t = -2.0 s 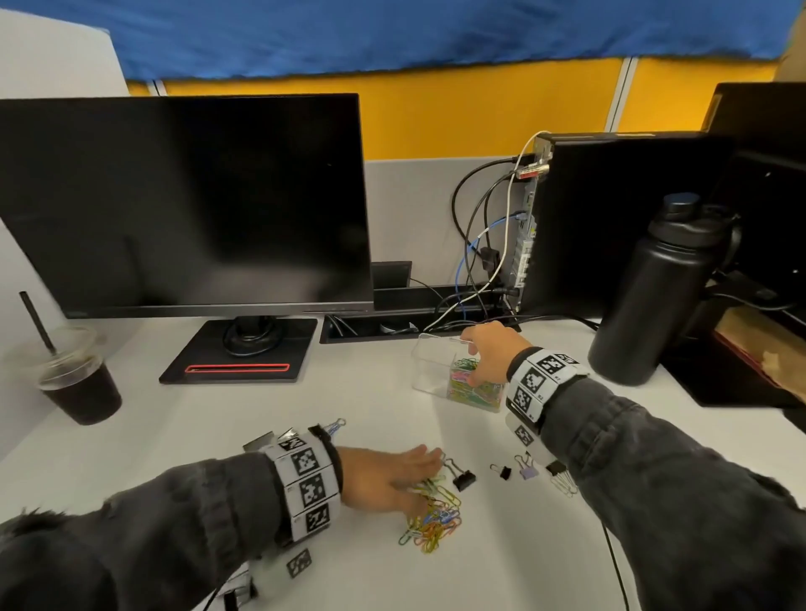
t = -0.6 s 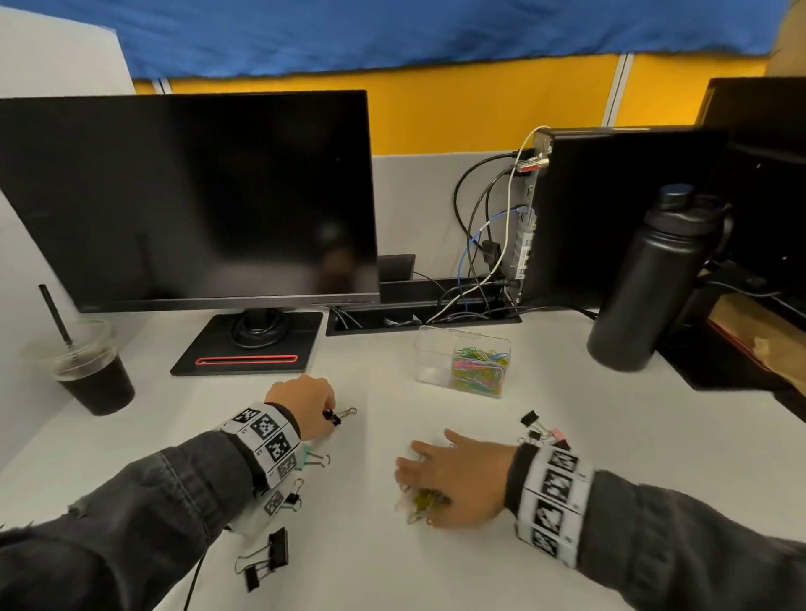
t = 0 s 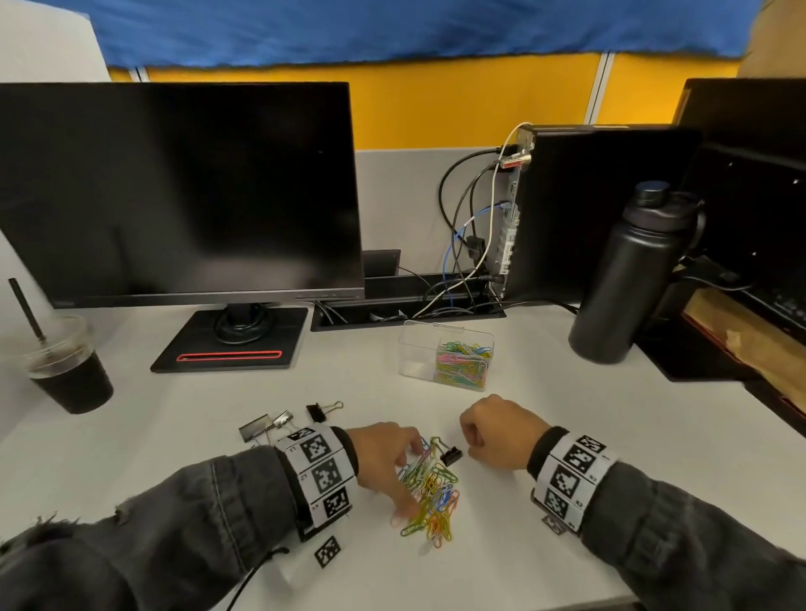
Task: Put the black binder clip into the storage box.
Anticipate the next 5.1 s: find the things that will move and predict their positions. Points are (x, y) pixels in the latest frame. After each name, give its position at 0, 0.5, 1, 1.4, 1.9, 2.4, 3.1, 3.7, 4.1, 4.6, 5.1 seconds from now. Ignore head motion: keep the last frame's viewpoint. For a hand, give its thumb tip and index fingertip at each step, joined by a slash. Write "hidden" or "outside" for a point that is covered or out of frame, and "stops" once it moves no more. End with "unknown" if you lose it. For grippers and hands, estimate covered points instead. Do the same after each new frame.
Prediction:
clear plastic storage box: (446, 357) (446, 357) (415, 376) (400, 404) (395, 413) stops
bunch of colored paper clips: (429, 495) (427, 494) (428, 501) (415, 508) (428, 496) (428, 496) (418, 508) (426, 506) stops
black binder clip: (451, 455) (479, 448) stops
left hand: (416, 516)/(422, 454) (422, 378)/(429, 339) (387, 369)/(389, 369) (366, 404)/(370, 404) (360, 410)/(368, 410) (361, 409)/(369, 411) (359, 410)/(366, 412) stops
right hand: (474, 446)/(473, 444) (474, 445)/(480, 442) (445, 539)/(392, 450) (419, 493)/(398, 478) (419, 432)/(407, 425) (413, 391)/(401, 385) (437, 499)/(411, 463) (419, 417)/(415, 417) (438, 425)/(437, 411) (470, 482)/(467, 477) (438, 417)/(439, 414)

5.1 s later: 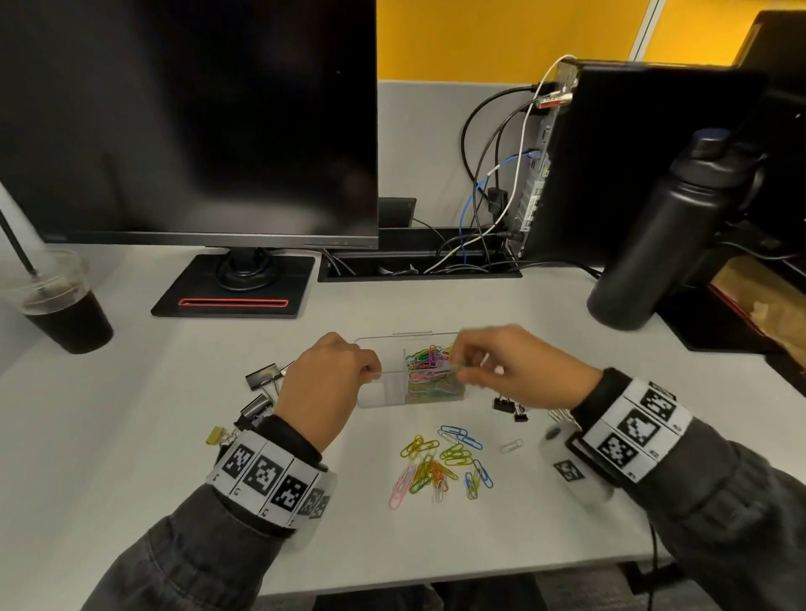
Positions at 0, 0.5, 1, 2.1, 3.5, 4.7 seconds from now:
bunch of colored paper clips: (440, 464) (433, 463) (413, 466) (445, 463) (445, 463) (433, 458)
left hand: (369, 367)/(376, 371) (371, 368)/(377, 370) (370, 366)/(377, 370) (372, 367)/(377, 372) (415, 472)/(404, 451) (423, 463)/(443, 436)
right hand: (456, 374)/(457, 371) (441, 480)/(427, 415) (425, 457)/(413, 445) (443, 373)/(425, 355) (472, 439)/(466, 420) (455, 344)/(441, 328)

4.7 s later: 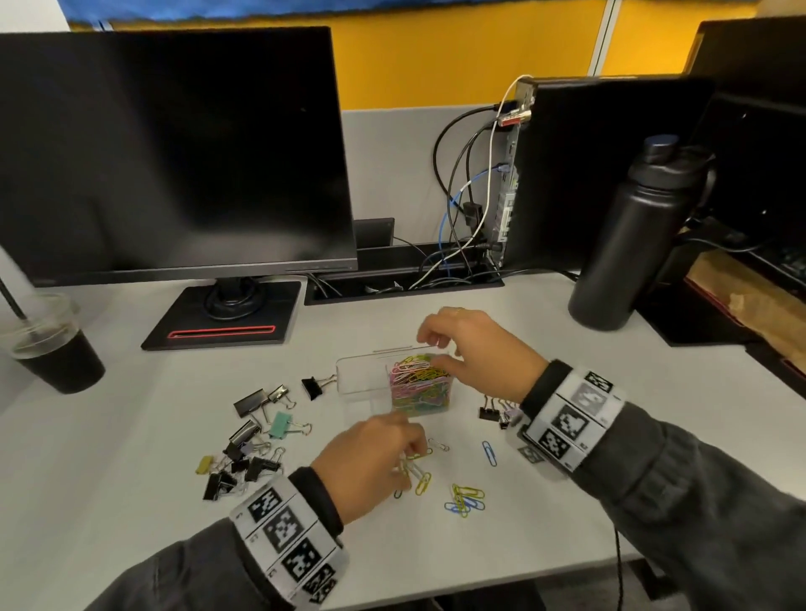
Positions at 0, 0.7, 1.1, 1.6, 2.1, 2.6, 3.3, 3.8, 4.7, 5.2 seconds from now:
bunch of colored paper clips: (417, 471) (420, 463) (424, 467) (421, 370) stops
left hand: (409, 477)/(428, 449) (427, 479)/(428, 465) (415, 468)/(424, 463) (417, 357)/(430, 339) (403, 471)/(419, 448) (419, 426)/(420, 425) (383, 363)/(389, 360) (391, 380)/(395, 371) (400, 383)/(400, 360) (397, 377)/(390, 346)
right hand: (432, 357)/(418, 342) (463, 489)/(458, 485) (444, 370)/(444, 366) (462, 382)/(457, 375) (484, 472)/(481, 464) (489, 466)/(481, 467) (452, 358)/(447, 364) (385, 342)/(382, 346) (396, 343)/(389, 345) (444, 431)/(442, 426)

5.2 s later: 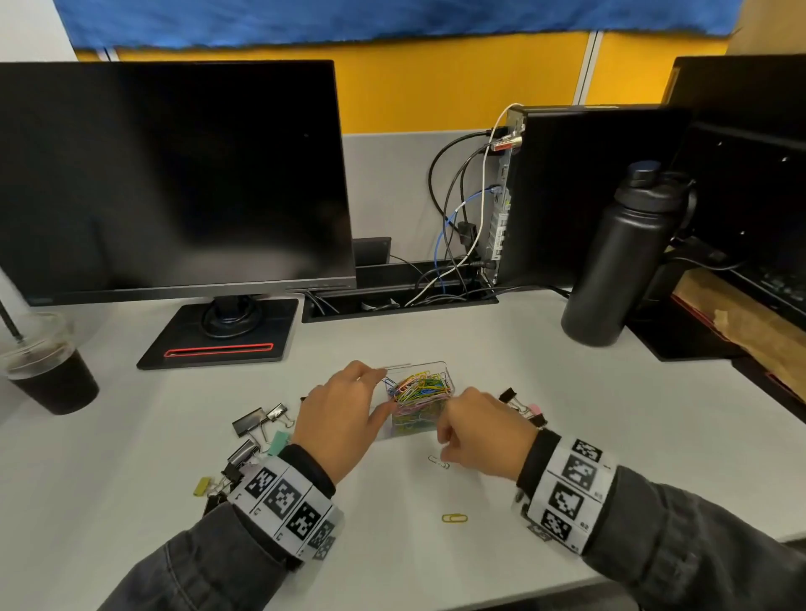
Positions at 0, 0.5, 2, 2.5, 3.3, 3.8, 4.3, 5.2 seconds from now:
yellow paper clip: (455, 518) (455, 518) (446, 509) (417, 381) hidden hidden hidden hidden
left hand: (397, 395)/(390, 363) (399, 408)/(400, 376) (399, 402)/(405, 378) (401, 415)/(409, 387) (398, 398)/(402, 361) (387, 405)/(376, 349) (386, 405)/(381, 356) (222, 491)/(225, 468)
right hand: (444, 449)/(442, 443) (444, 456)/(441, 468) (451, 505)/(450, 498) (440, 385)/(424, 388) (450, 342)/(429, 339) (479, 399)/(468, 345) (439, 408)/(425, 367) (444, 410)/(430, 371)

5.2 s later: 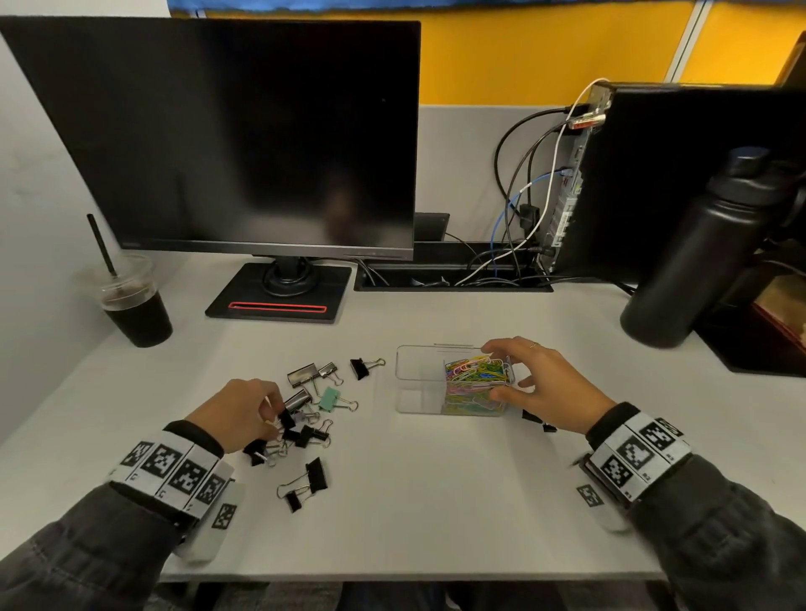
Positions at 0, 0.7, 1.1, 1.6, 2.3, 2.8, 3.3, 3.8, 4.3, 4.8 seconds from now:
yellow binder clip: hidden hidden (384, 338) (415, 397) (415, 397) (415, 397) (415, 397) (415, 397) hidden hidden
small black binder clip: hidden hidden hidden hidden (295, 429) (388, 326) (425, 396) stops
small black binder clip: hidden hidden hidden hidden hidden hidden hidden (393, 340) (430, 411) (430, 411)
left hand: (276, 433)/(280, 413) (305, 416)/(306, 408) (391, 336)/(391, 336) (351, 356)/(356, 350) (298, 440)/(302, 427) (396, 329)/(396, 318) (350, 434)/(332, 419) (406, 348)/(397, 333) (440, 382)/(441, 337) (439, 391)/(442, 344)
right hand: (492, 389)/(481, 349) (478, 391)/(474, 345) (477, 391)/(473, 344) (477, 392)/(473, 345) (478, 391)/(473, 347) (477, 390)/(472, 346) (477, 391)/(473, 346) (477, 392)/(473, 345) (565, 384)/(553, 372) (544, 417)/(542, 403)

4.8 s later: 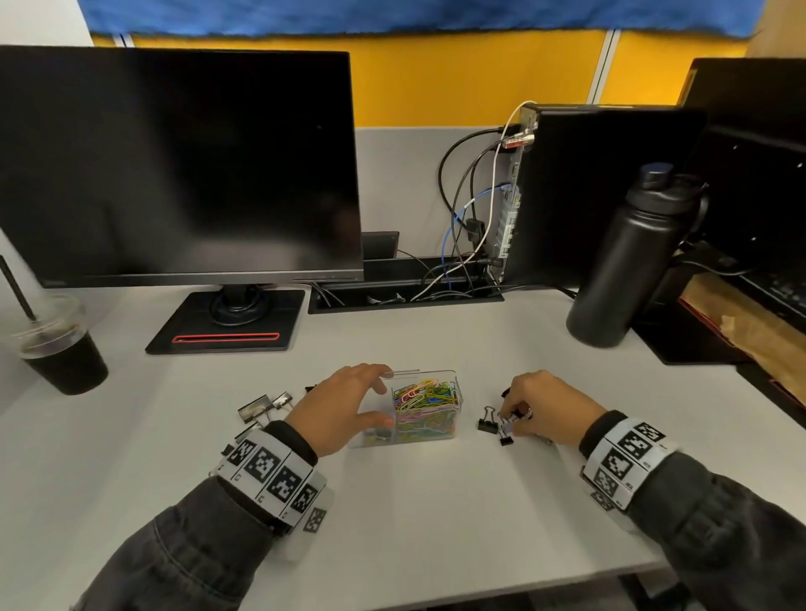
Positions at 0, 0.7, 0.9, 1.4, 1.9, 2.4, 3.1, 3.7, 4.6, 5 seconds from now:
purple binder clip: (509, 422) (407, 368) (358, 439) stops
left hand: (395, 412)/(396, 364) (394, 418)/(396, 364) (380, 427)/(368, 348) (349, 435)/(342, 358) (344, 431)/(348, 378) (342, 434)/(351, 389) (339, 437)/(351, 404) (339, 436)/(351, 406) (330, 428)/(339, 398) (315, 421)/(307, 408)
right hand: (500, 427)/(499, 413) (405, 368)/(408, 373) (375, 378)/(373, 375) (523, 424)/(516, 409) (522, 421)/(519, 424) (524, 430)/(522, 429) (535, 428)/(533, 424) (492, 439)/(508, 431) (428, 383)/(423, 366) (539, 434)/(530, 436)

